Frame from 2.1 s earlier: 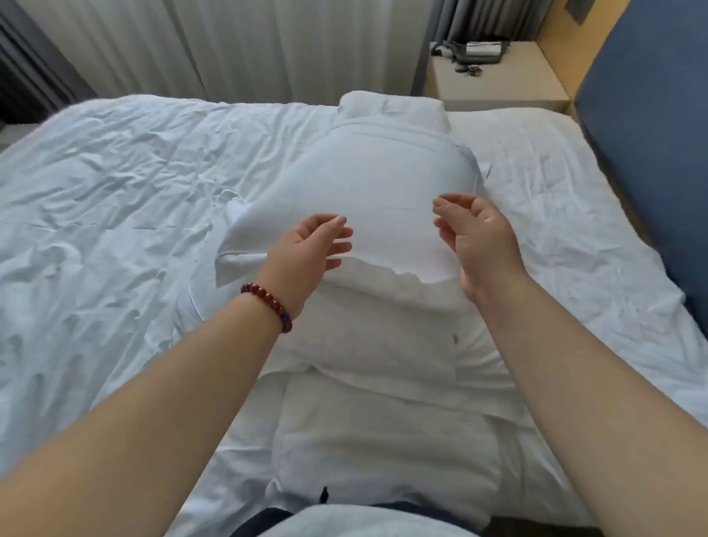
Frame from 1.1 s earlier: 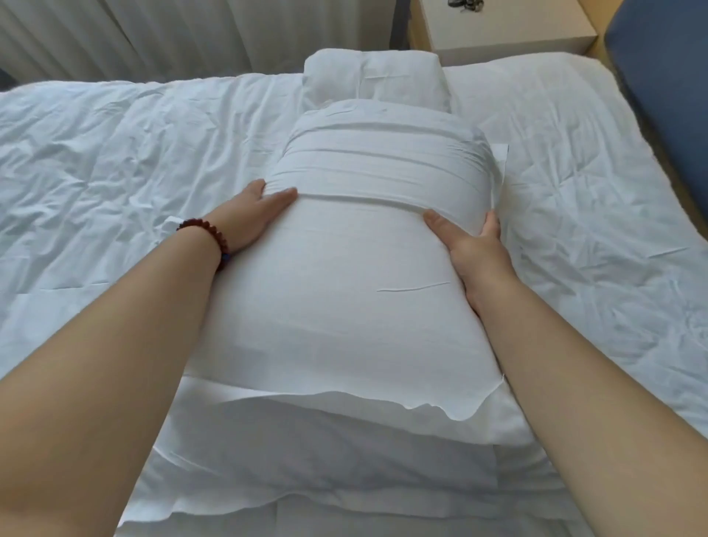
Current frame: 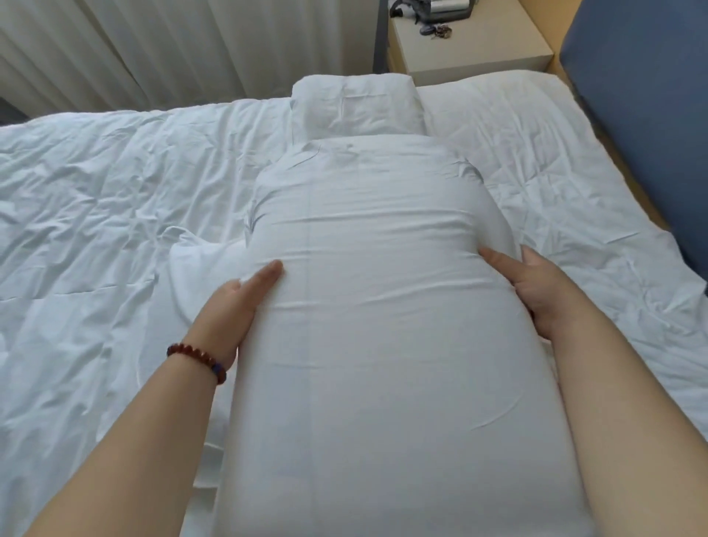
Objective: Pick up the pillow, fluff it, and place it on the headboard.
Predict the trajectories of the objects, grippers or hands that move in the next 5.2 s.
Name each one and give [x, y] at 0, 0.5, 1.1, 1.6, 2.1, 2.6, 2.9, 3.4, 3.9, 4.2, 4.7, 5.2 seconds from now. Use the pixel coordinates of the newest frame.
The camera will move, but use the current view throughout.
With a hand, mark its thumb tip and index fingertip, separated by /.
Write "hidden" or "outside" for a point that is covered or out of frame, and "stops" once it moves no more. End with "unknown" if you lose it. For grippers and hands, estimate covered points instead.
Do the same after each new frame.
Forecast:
white pillow: [387, 321] [388, 325] [396, 430] outside hidden outside outside outside outside [564, 127] [510, 147] [496, 145]
left hand: [282, 261]/[289, 278] [291, 243]/[282, 257] [247, 341]/[258, 343] outside/[128, 479] unknown
right hand: [478, 252]/[478, 245] [466, 238]/[448, 258] [550, 332]/[534, 304] unknown

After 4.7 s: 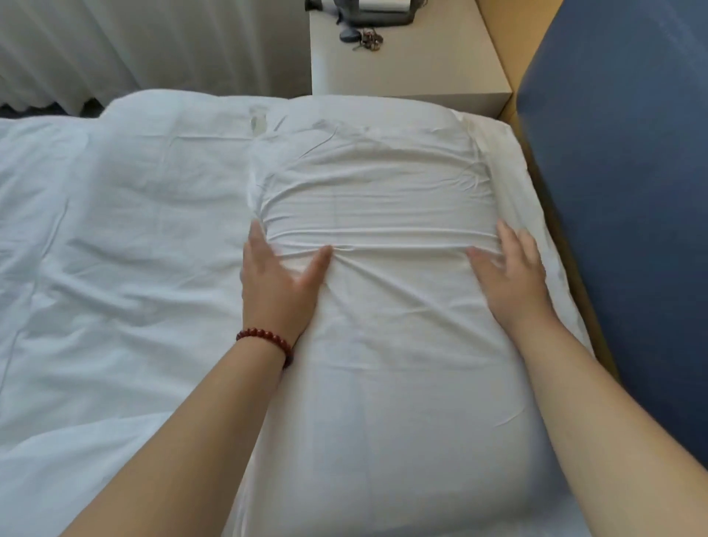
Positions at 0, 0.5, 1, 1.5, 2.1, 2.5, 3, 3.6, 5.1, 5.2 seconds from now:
white pillow: [393, 293] [385, 267] [386, 266] [384, 262] [388, 269] [387, 265] [403, 270] [409, 282] outside outside
left hand: [325, 244]/[257, 215] [383, 255]/[356, 213] [388, 268]/[364, 223] [387, 268]/[365, 227] [385, 266]/[361, 236] [386, 267]/[361, 229] [378, 298]/[353, 249] [338, 377]/[300, 436] outside outside
right hand: [469, 249]/[498, 220] [398, 250]/[419, 214] [399, 258]/[415, 227] [398, 258]/[414, 227] [394, 261]/[407, 229] [396, 262]/[410, 229] [397, 264]/[406, 233] [384, 442]/[388, 362] outside outside

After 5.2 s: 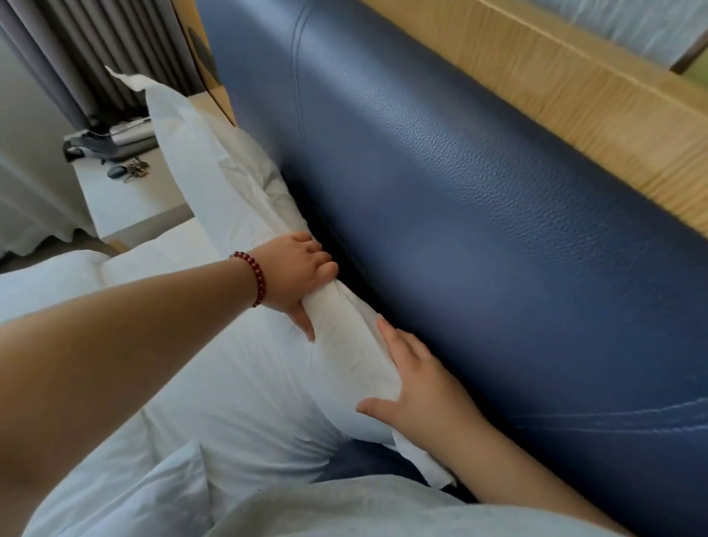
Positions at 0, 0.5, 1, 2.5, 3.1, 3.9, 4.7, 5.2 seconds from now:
white pillow: [297, 282] [187, 290] [133, 317] [213, 309] [200, 315] [250, 300] [242, 302] [223, 317]
left hand: [319, 340]/[324, 274] [165, 269]/[155, 194] [29, 200]/[43, 192] [203, 285]/[193, 265] [202, 300]/[188, 285] [236, 281]/[230, 269] [130, 358]/[119, 386] [113, 388]/[98, 412]
right hand: [354, 403]/[382, 309] [252, 195]/[294, 111] [119, 95]/[180, 60] [230, 229]/[257, 188] [263, 281]/[292, 250] [267, 234]/[284, 201] [225, 308]/[226, 274] [170, 341]/[179, 303]

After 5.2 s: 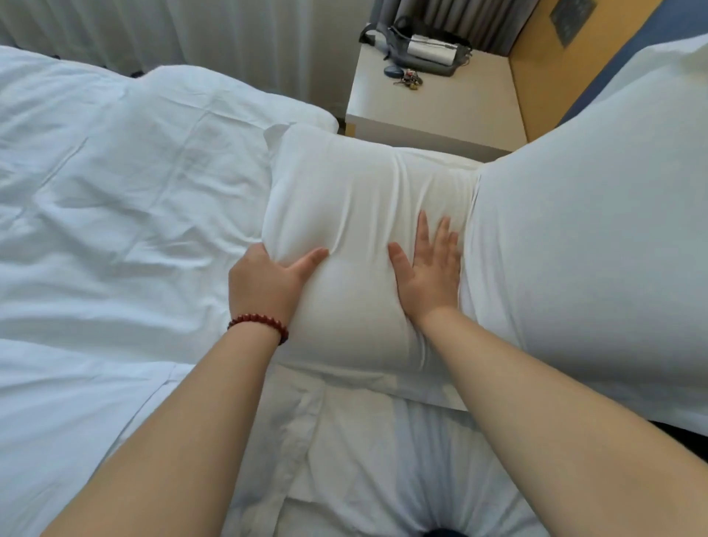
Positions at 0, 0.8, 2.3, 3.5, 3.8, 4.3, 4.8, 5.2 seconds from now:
white pillow: [465, 266] [469, 271] [459, 289] [458, 292] [455, 293] [455, 290] [456, 292] [452, 276]
left hand: [323, 246]/[282, 258] [370, 355]/[355, 322] [295, 398]/[294, 393] [230, 344]/[233, 334] [216, 347]/[213, 350] [216, 360]/[214, 369] [218, 349]/[207, 336] [215, 277]/[213, 289]
right hand: [391, 246]/[423, 214] [437, 382]/[444, 357] [352, 374]/[345, 373] [315, 360]/[302, 359] [301, 357]/[294, 363] [360, 365]/[360, 364] [347, 348]/[329, 361] [292, 239]/[304, 220]

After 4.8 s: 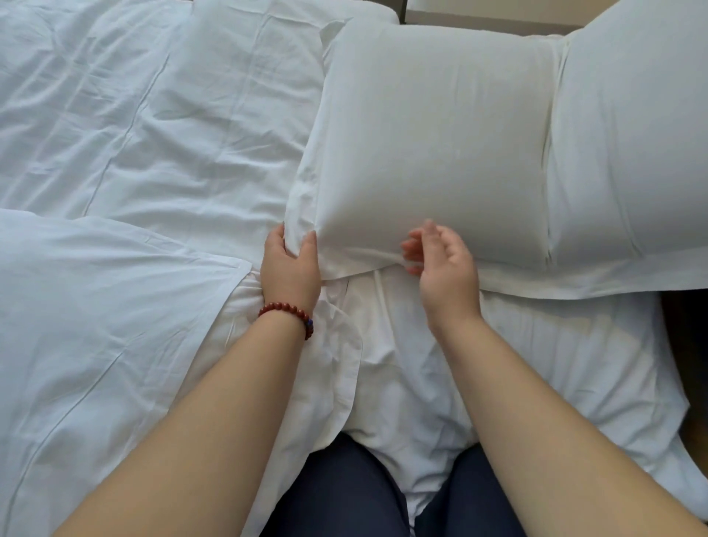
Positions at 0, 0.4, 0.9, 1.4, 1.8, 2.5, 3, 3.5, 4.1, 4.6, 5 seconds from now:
white pillow: [549, 157] [541, 150] [540, 142] [566, 161] [578, 165] [547, 162] [570, 168] [604, 113] [702, 92] outside outside
left hand: [308, 228]/[296, 222] [298, 168]/[296, 181] [350, 95]/[327, 102] [396, 94]/[360, 80] [405, 94]/[374, 81] [348, 64]/[340, 73] [460, 88]/[452, 61] [564, 155]/[542, 130] outside outside outside
right hand: [429, 221]/[412, 235] [368, 122]/[378, 104] [382, 122]/[391, 90] [518, 72]/[545, 50] [537, 79]/[571, 60] [461, 91]/[476, 60] [541, 76]/[569, 50] outside outside outside outside

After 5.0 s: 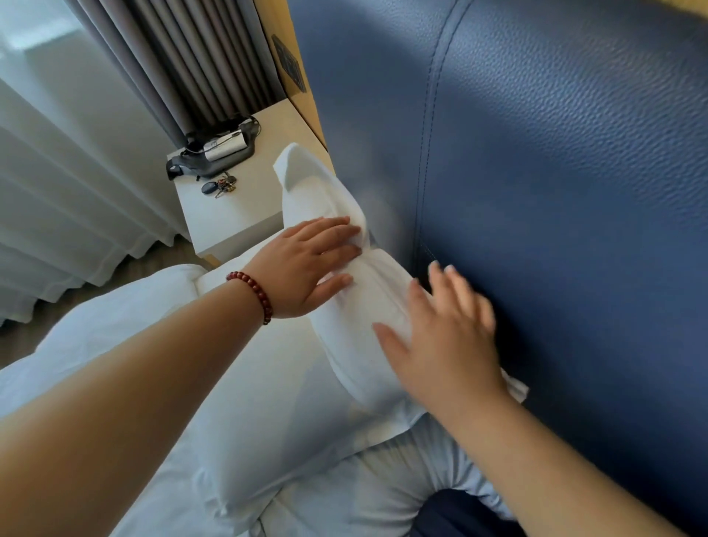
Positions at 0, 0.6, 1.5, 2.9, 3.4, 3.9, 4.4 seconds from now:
white pillow: [326, 349] [333, 353] [331, 326] [329, 318] [323, 317] [330, 323] [335, 324]
left hand: [351, 271]/[353, 248] [351, 260]/[355, 239] [356, 205]/[359, 169] [323, 129]/[324, 144] [300, 119]/[300, 131] [350, 179]/[352, 179] [367, 207]/[370, 195]
right hand: [383, 324]/[414, 286] [390, 336]/[420, 282] [375, 301]/[401, 240] [358, 345]/[384, 277] [354, 347]/[377, 282] [364, 328]/[389, 272] [375, 320]/[400, 266]

